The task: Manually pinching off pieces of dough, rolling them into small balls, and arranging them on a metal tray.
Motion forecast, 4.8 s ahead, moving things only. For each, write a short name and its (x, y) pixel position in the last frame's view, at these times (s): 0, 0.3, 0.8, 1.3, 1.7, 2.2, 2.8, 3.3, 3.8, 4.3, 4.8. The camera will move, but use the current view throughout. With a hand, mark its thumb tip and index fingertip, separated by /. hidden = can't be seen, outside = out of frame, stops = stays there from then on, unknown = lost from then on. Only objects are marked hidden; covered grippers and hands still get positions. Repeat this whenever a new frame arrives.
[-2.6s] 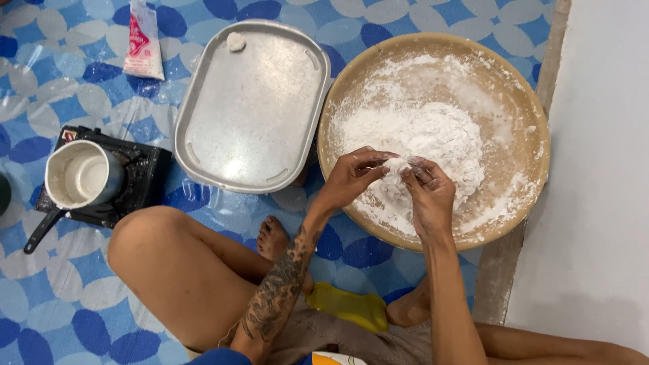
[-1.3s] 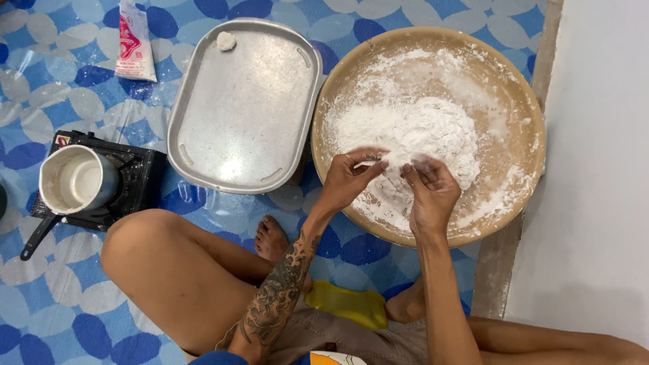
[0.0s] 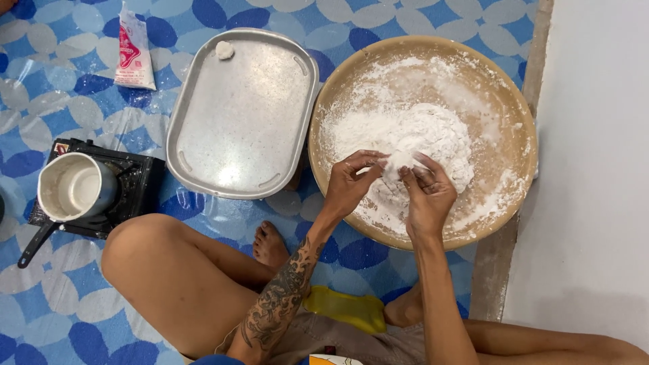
left hand: (385, 165)/(388, 159) (385, 167)/(384, 158) (387, 166)/(387, 160) (386, 164)/(389, 156) (383, 160)/(383, 152) (387, 166)/(385, 155) (389, 169)/(387, 158) (391, 172)/(389, 160) (390, 171)/(394, 157) (381, 167)/(379, 139) (386, 168)/(388, 155)
right hand: (402, 166)/(418, 153) (394, 176)/(401, 162) (395, 176)/(406, 163) (397, 174)/(404, 158) (397, 172)/(404, 156) (401, 170)/(408, 159) (403, 170)/(415, 162) (402, 173)/(414, 162) (397, 175)/(407, 170) (400, 176)/(411, 156) (399, 175)/(403, 162)

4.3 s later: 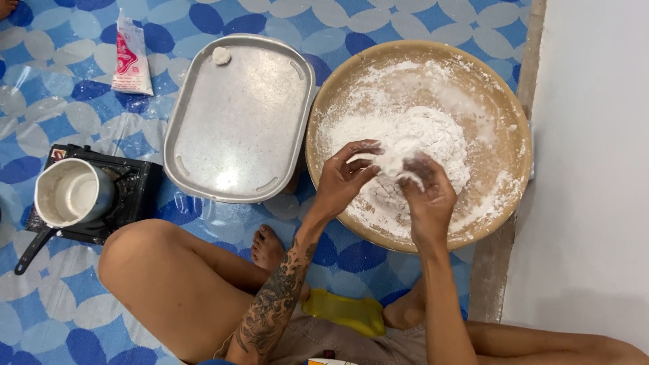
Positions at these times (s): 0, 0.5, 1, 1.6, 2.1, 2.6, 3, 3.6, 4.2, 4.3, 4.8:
small white dough piece: (390, 163) (390, 167) (397, 173) (393, 166) (397, 169) (400, 174) (393, 172) (390, 173) (391, 187) (389, 184) (349, 161)
left hand: (379, 168)/(377, 141) (384, 170)/(386, 156) (386, 172)/(389, 162) (386, 173)/(386, 154) (389, 172)/(391, 160) (382, 175)/(377, 162) (388, 179)/(389, 161) (388, 177)/(390, 163) (391, 195)/(396, 182) (389, 191)/(393, 178) (360, 167)/(357, 152)
right hand: (398, 177)/(409, 158) (397, 176)/(401, 163) (392, 177)/(404, 166) (398, 172)/(406, 159) (405, 174)/(412, 167) (411, 174)/(416, 167) (395, 179)/(405, 166) (399, 180)/(405, 171) (414, 196)/(420, 186) (418, 197)/(424, 187) (447, 194)/(458, 186)

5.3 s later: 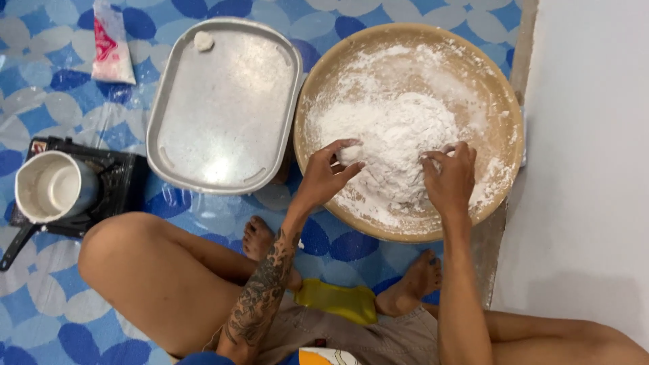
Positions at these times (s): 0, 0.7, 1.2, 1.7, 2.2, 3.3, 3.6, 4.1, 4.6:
small white dough piece: (350, 155) (380, 174) (386, 171) (387, 166) (391, 167) (383, 170) (388, 171) stops
left hand: (361, 165)/(358, 144) (374, 179)/(377, 164) (381, 174)/(387, 166) (387, 181)/(388, 148) (382, 178)/(387, 158) (380, 178)/(386, 159) (384, 183)/(385, 159) (383, 175)/(385, 163) (376, 169)/(381, 160)
right hand: (424, 163)/(426, 159) (386, 181)/(387, 170) (393, 172)/(392, 162) (397, 169)/(396, 158) (392, 171)/(397, 156) (391, 169)/(383, 156) (397, 165)/(391, 157) (398, 172)/(397, 160) (395, 172)/(397, 158)

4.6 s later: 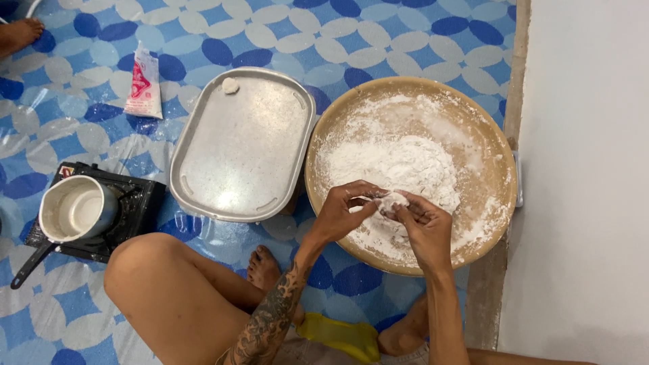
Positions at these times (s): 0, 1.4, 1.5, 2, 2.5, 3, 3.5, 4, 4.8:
small white dough piece: (392, 204) (391, 205) (390, 205) (391, 197) (386, 195) (388, 197) (385, 195) (370, 189) (380, 209)
left hand: (381, 202)/(385, 194) (386, 218)/(391, 194) (384, 215)/(389, 195) (392, 201)/(393, 186) (383, 193)/(382, 187) (381, 198)/(379, 190) (384, 201)/(381, 191) (367, 189)/(360, 186) (373, 218)/(382, 194)
right hand: (397, 206)/(399, 194) (400, 211)/(393, 195) (401, 214)/(396, 185) (396, 205)/(401, 196) (387, 207)/(393, 191) (393, 206)/(397, 192) (384, 201)/(392, 193) (373, 197)/(377, 188) (382, 211)/(396, 196)

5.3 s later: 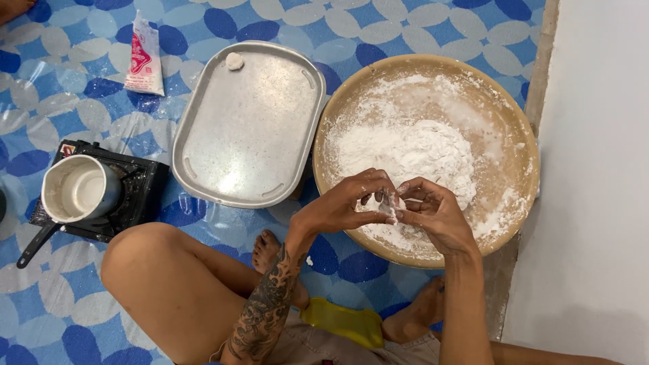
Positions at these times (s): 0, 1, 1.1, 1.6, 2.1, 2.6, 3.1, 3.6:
small white dough piece: (392, 204) (404, 180) (409, 181) (414, 184) (410, 183) (403, 185) (402, 192) (399, 191)
left hand: (393, 218)/(396, 204) (390, 177)/(391, 171) (390, 180)/(392, 175) (390, 186)/(394, 181) (392, 187)/(394, 182) (394, 186)/(399, 179) (397, 191)/(406, 179) (397, 185)/(402, 177)
right hand: (395, 215)/(400, 192) (391, 197)/(410, 176) (385, 196)/(415, 175) (394, 186)/(421, 178) (412, 190)/(423, 182) (407, 189)/(415, 184) (408, 194)/(409, 188) (422, 195)/(409, 182)

